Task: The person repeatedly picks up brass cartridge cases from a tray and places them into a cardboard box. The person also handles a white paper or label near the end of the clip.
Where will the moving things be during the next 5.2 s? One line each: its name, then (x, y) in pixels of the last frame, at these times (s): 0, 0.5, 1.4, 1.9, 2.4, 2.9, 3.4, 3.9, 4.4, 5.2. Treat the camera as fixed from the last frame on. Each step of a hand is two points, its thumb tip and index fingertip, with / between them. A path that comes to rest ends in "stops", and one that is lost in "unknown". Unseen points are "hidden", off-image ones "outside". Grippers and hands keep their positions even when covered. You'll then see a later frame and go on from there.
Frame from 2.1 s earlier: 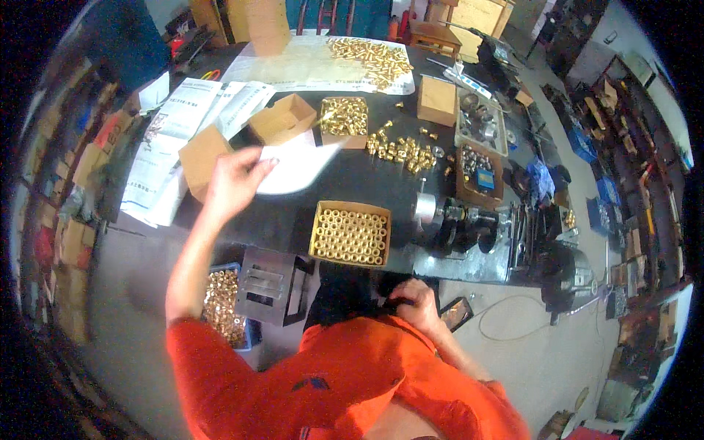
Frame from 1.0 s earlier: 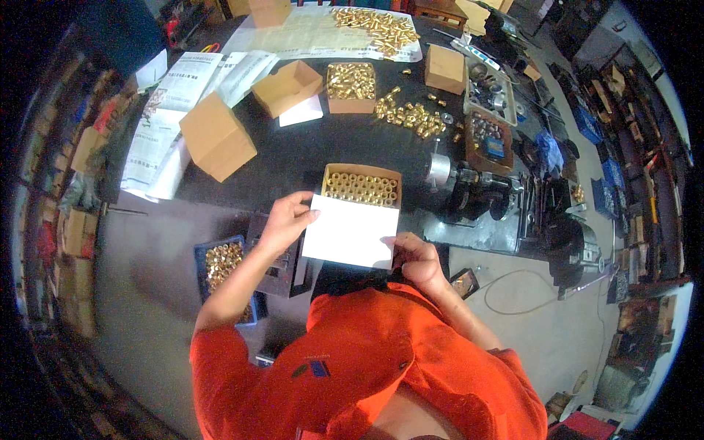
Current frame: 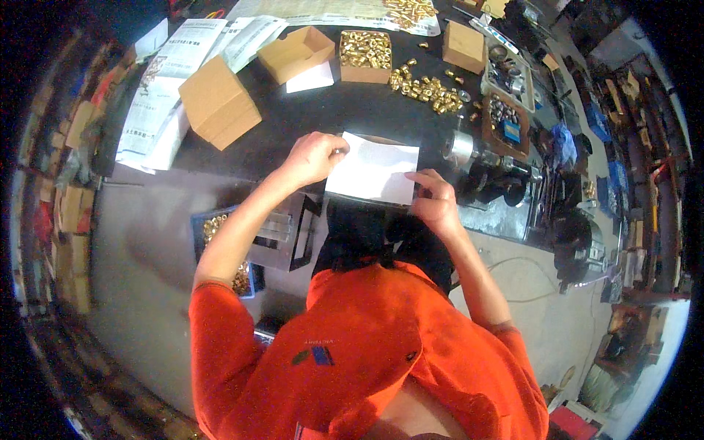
white paper sheet: (373, 170) (374, 171) (377, 165) (378, 166) (382, 165) (405, 151) stops
small brass fitting: hidden hidden hidden hidden hidden hidden (382, 100) (372, 133) (385, 149) (405, 156)
left hand: (342, 155)/(344, 150) (338, 162)/(341, 159) (338, 160)/(343, 152) (337, 171)/(328, 170) (350, 136)/(348, 131) (396, 98)/(394, 91) (378, 105)/(376, 97) (363, 140)/(363, 131) (381, 157)/(382, 149) (397, 166)/(400, 158)
right hand: (413, 205)/(408, 177) (401, 208)/(404, 189) (362, 218)/(350, 179) (359, 218)/(349, 180) (361, 216)/(352, 177) (401, 248)/(400, 205) (403, 257)/(403, 220) (373, 214)/(376, 178) (374, 209)/(381, 175) (376, 223)/(378, 190)

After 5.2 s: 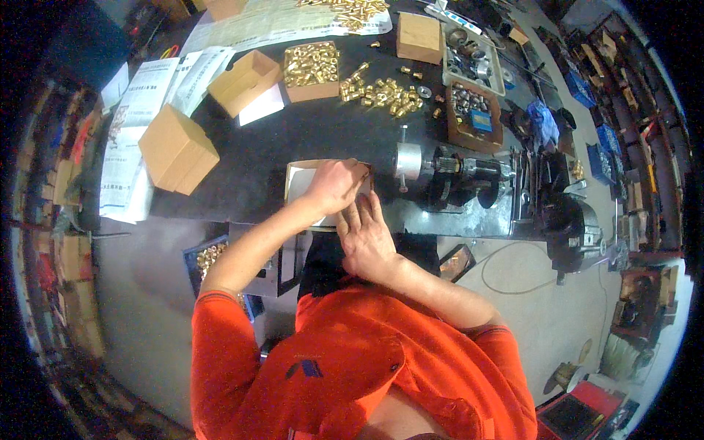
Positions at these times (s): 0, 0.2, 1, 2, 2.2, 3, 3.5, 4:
left hand: (360, 183)/(362, 173) (360, 181)/(365, 171) (361, 179)/(363, 170) (344, 109)/(341, 93) (344, 107)/(340, 91) (331, 110)/(330, 107) (342, 180)/(344, 175) (349, 177)/(352, 172)
right hand: (346, 245)/(344, 211) (346, 245)/(344, 212) (347, 251)/(343, 211) (378, 279)/(371, 236) (382, 279)/(376, 241) (404, 278)/(400, 260) (391, 276)/(391, 260) (398, 275)/(398, 260)

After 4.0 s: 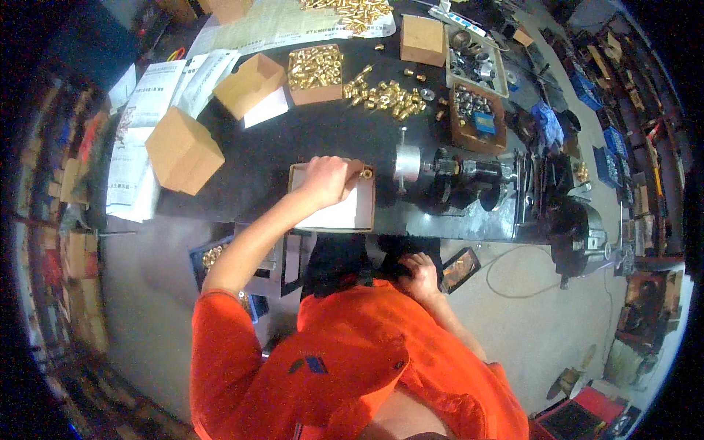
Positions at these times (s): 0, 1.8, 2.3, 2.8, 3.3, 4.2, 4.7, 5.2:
small brass fitting: hidden hidden hidden (347, 93) hidden hidden (329, 173) (336, 171)
left hand: (351, 178)/(355, 174) (345, 176)/(348, 168) (347, 177)/(347, 169) (347, 100)/(343, 91) (348, 98)/(341, 95) (345, 120)/(341, 117) (324, 176)/(329, 174) (338, 177)/(337, 168)

